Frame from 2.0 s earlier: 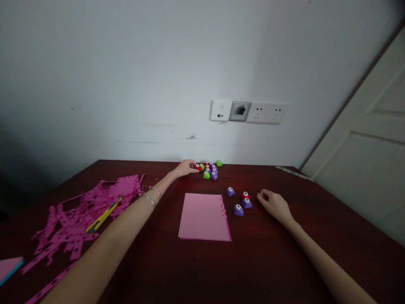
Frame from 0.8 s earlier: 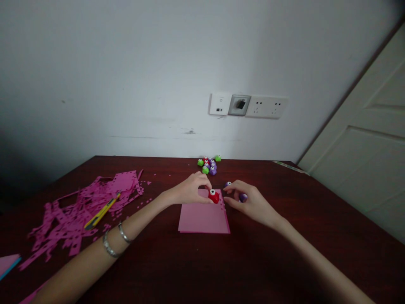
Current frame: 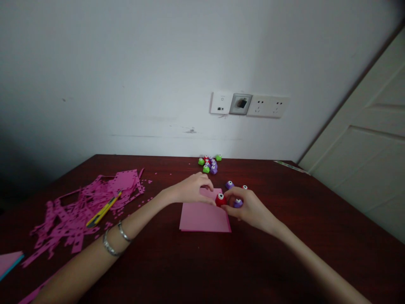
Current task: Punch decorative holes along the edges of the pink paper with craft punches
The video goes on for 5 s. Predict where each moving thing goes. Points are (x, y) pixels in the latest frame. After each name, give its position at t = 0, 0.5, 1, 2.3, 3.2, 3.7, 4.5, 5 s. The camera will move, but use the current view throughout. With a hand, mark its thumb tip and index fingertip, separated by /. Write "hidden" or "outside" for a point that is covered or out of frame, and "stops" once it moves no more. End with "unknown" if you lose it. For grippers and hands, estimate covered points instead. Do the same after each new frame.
red craft punch: (221, 200) (231, 208) (232, 208) (232, 207) (231, 207) (231, 208) (226, 211) (226, 211)
left hand: (215, 203)/(213, 194) (190, 196)/(189, 187) (191, 197)/(188, 189) (188, 187)/(189, 187) (189, 187)/(188, 188) (189, 188)/(189, 188) (189, 189)/(189, 189) (198, 197)/(199, 185)
right hand: (224, 206)/(224, 204) (233, 214)/(231, 212) (235, 213)/(233, 209) (234, 211)/(233, 208) (233, 212)/(235, 211) (233, 213)/(234, 211) (229, 215)/(225, 210) (228, 216)/(224, 209)

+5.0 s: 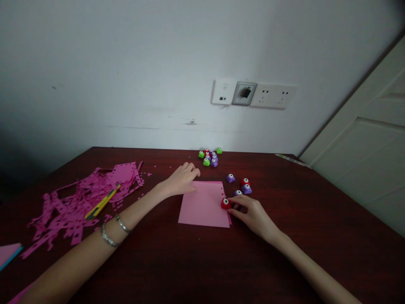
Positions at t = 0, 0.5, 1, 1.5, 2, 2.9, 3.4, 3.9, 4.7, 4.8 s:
red craft punch: (226, 203) (226, 206) (226, 206) (226, 206) (226, 207) (226, 207) (225, 206) (225, 205) (235, 199) (236, 197)
left hand: (198, 190)/(199, 177) (211, 222)/(215, 192) (211, 221)/(215, 191) (212, 196)/(211, 204) (227, 195)/(220, 208) (234, 206)/(218, 211) (226, 198)/(217, 198) (209, 213)/(207, 197) stops
right hand: (229, 208)/(225, 201) (230, 210)/(226, 204) (230, 211)/(226, 201) (227, 197)/(236, 215) (223, 201)/(236, 215) (226, 205)/(234, 213) (221, 202)/(237, 212) (228, 211)/(221, 198) (238, 202)/(234, 196) (239, 201)/(236, 195)

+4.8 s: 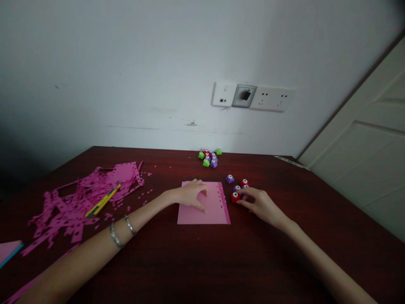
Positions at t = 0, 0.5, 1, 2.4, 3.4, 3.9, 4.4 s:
green craft punch: (206, 162) (206, 162) (206, 162) (207, 162) (216, 190) (226, 203) (230, 202)
left hand: (206, 212)/(207, 197) (206, 212)/(206, 197) (206, 213)/(206, 198) (208, 165)/(204, 164) (215, 194)/(213, 188) (226, 210)/(225, 201) (204, 188)/(202, 184)
right hand: (238, 201)/(235, 195) (244, 194)/(246, 196) (254, 187)/(265, 199) (253, 188)/(263, 199) (246, 189)/(246, 190) (230, 210)/(229, 204) (232, 209)/(232, 206)

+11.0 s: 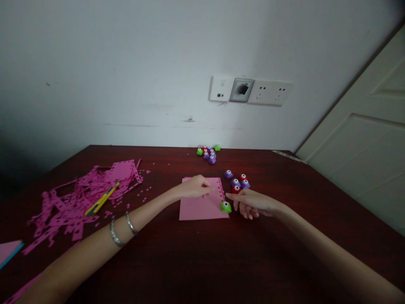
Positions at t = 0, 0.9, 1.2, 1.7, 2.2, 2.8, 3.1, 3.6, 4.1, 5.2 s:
green craft punch: (226, 207) (225, 207) (225, 208) (225, 208) (225, 208) (225, 208) (225, 208) (225, 207) (228, 206) (243, 202)
left hand: (211, 190)/(205, 197) (223, 195)/(217, 210) (227, 195)/(217, 210) (233, 205)/(218, 213) (234, 207)/(217, 212) (233, 207)/(216, 210) (233, 205)/(219, 209) (205, 205)/(204, 191) (203, 206)/(204, 191) (197, 189)/(197, 182)
right hand: (226, 195)/(235, 212) (222, 200)/(237, 217) (222, 201)/(234, 218) (223, 203)/(234, 218) (221, 205)/(235, 219) (219, 202)/(237, 219) (221, 203)/(236, 216) (229, 208)/(225, 199) (231, 211)/(227, 206) (229, 221)/(220, 223)

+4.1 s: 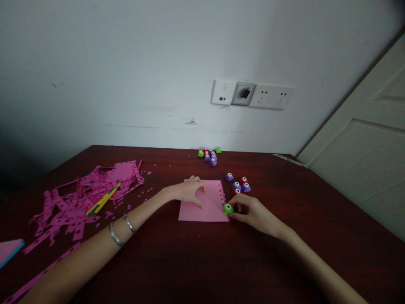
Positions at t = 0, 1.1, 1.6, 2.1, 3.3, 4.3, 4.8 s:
green craft punch: (228, 209) (243, 205) stops
left hand: (204, 208)/(204, 193) (198, 192)/(198, 184) (193, 189)/(192, 182) (193, 189)/(192, 181) (194, 174)/(195, 177) (192, 179)/(194, 181) (189, 174)/(191, 176)
right hand: (231, 214)/(228, 209) (229, 224)/(221, 226) (229, 223)/(220, 225) (229, 223)/(221, 225) (240, 202)/(233, 201) (213, 164)/(218, 163) (212, 163)/(216, 161)

